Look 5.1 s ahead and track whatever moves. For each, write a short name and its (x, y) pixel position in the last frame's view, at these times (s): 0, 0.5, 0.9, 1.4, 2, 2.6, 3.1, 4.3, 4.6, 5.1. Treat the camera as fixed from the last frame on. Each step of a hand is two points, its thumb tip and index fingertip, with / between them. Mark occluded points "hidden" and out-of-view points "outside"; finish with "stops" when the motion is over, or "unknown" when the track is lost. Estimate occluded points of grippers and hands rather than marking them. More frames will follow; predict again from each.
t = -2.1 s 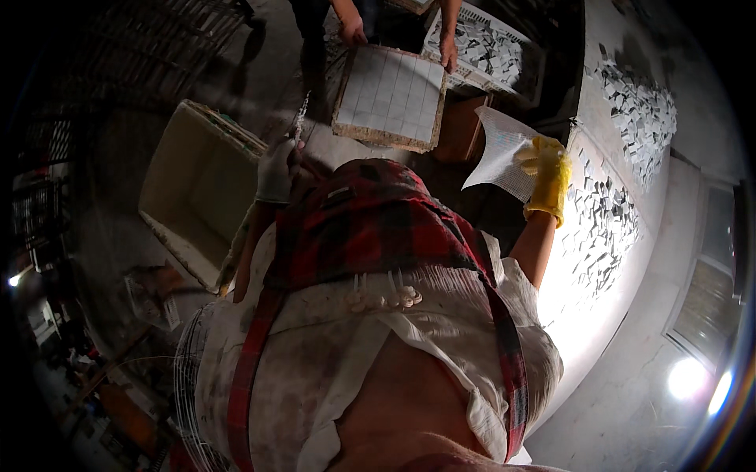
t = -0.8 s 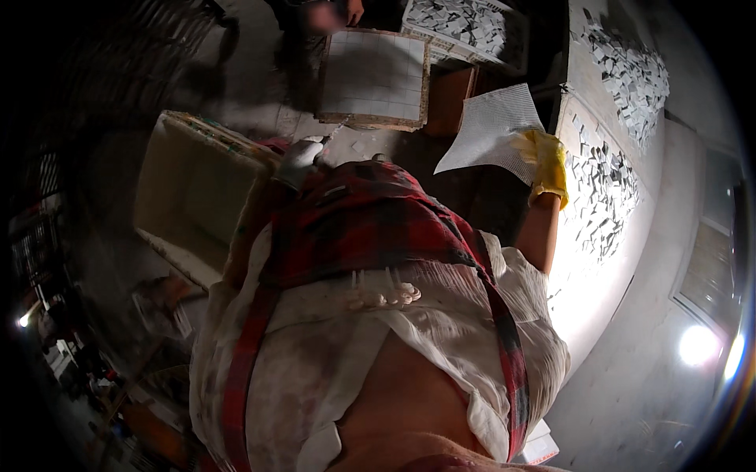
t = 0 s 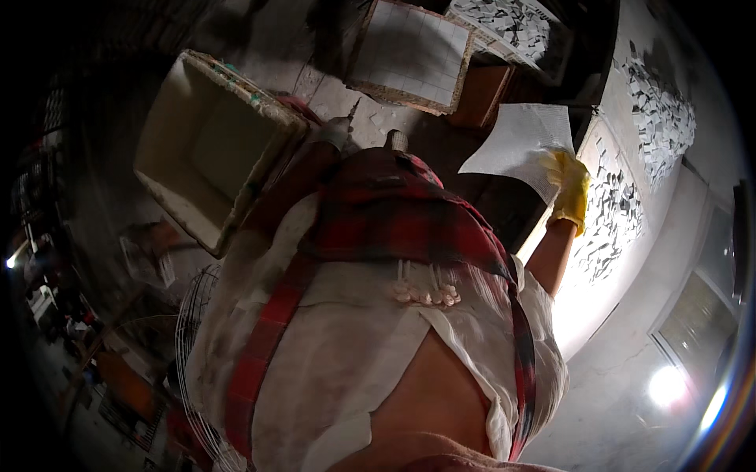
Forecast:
white mesh sheet: (523, 146) (519, 135) (514, 128) (516, 139) (520, 133) (539, 124) (544, 113) (476, 61) (453, 47) (410, 50)
thin metal pick tool: (352, 113) (354, 107) (353, 106) (356, 93) (350, 115) (373, 126) (453, 127) (378, 96) (395, 77) (351, 49)
left hand: (346, 117)/(351, 124) (350, 117)/(355, 119) (350, 117)/(352, 117) (352, 97)/(360, 104) (353, 116)/(352, 120) (365, 133)/(366, 137) (437, 125)/(443, 126) (375, 92)/(378, 97) (375, 81)/(384, 84) (333, 51)/(339, 51)
right hand: (567, 157)/(557, 152) (569, 147)/(559, 146) (565, 134)/(557, 133) (560, 142)/(553, 143) (564, 139)/(553, 137) (579, 134)/(566, 130) (581, 123)/(569, 117) (488, 60)/(489, 49) (493, 49)/(487, 46) (451, 47)/(449, 49)

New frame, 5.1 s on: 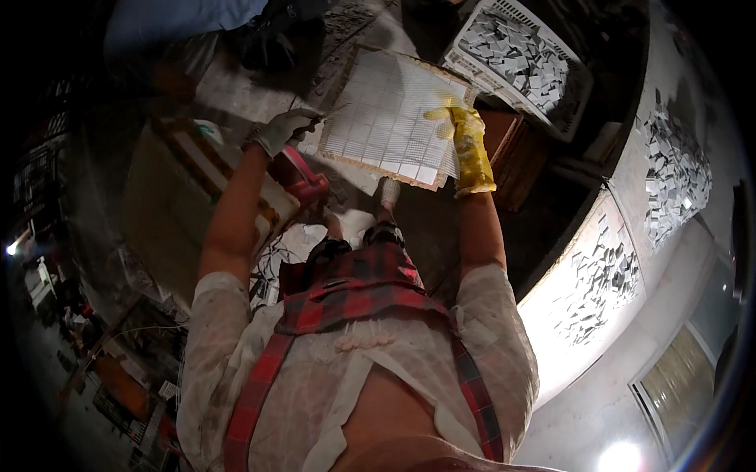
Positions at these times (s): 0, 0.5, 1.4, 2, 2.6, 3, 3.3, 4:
thin metal pick tool: (328, 113) (324, 114) (314, 130) (321, 137) (319, 141) (318, 153) (319, 170) (313, 199)
left hand: (307, 118)/(316, 114) (307, 118)/(314, 114) (309, 137)/(313, 129) (315, 159)/(317, 153) (313, 158)/(314, 153) (320, 167)/(316, 156) (314, 179)/(310, 169) (307, 211)/(308, 203)
right hand: (449, 107)/(447, 108) (437, 112)/(432, 114) (438, 116)/(435, 114) (433, 120)/(427, 118) (443, 122)/(440, 120) (431, 87)/(449, 77) (355, 72)/(356, 65) (379, 84)/(381, 81)

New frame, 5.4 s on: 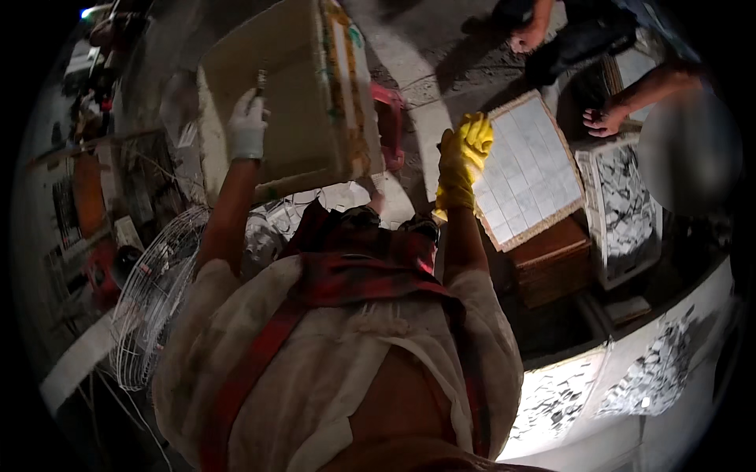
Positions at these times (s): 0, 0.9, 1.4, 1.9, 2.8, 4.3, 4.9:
white mesh sheet: hidden hidden hidden hidden (254, 122) (512, 214) (523, 170)
thin metal pick tool: (260, 85) (308, 113) (297, 105) (295, 121) (215, 142) (449, 180) (464, 128)
left hand: (262, 102)/(262, 93) (300, 119)/(299, 119) (295, 117)/(295, 114) (294, 130)/(292, 129) (220, 160)/(217, 152) (433, 170)/(439, 172) (455, 127)/(460, 127)
right hand: (466, 134)/(481, 123) (408, 138)/(425, 104) (328, 142)/(334, 127) (344, 138)/(345, 125) (257, 98)/(263, 92) (575, 231)/(561, 221) (576, 196)/(567, 184)

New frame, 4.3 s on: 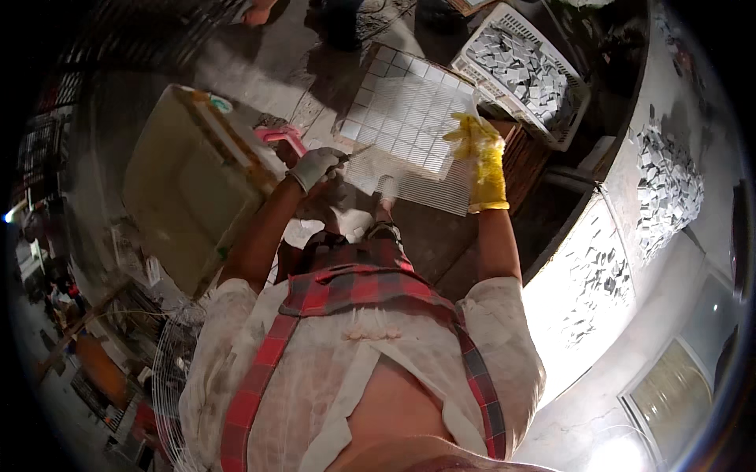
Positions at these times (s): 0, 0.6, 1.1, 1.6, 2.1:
white mesh sheet: (413, 142) (406, 106) stops
thin metal pick tool: (353, 155) (342, 109) (341, 113) (329, 115) (339, 133)
left hand: (335, 156)/(343, 155) (334, 114)/(339, 112) (331, 117)/(336, 114) (323, 119)/(327, 116) (328, 150)/(334, 132)
right hand: (474, 115)/(458, 117) (461, 93)/(448, 89) (456, 99)/(446, 97) (452, 98)/(443, 98) (455, 103)/(450, 106)

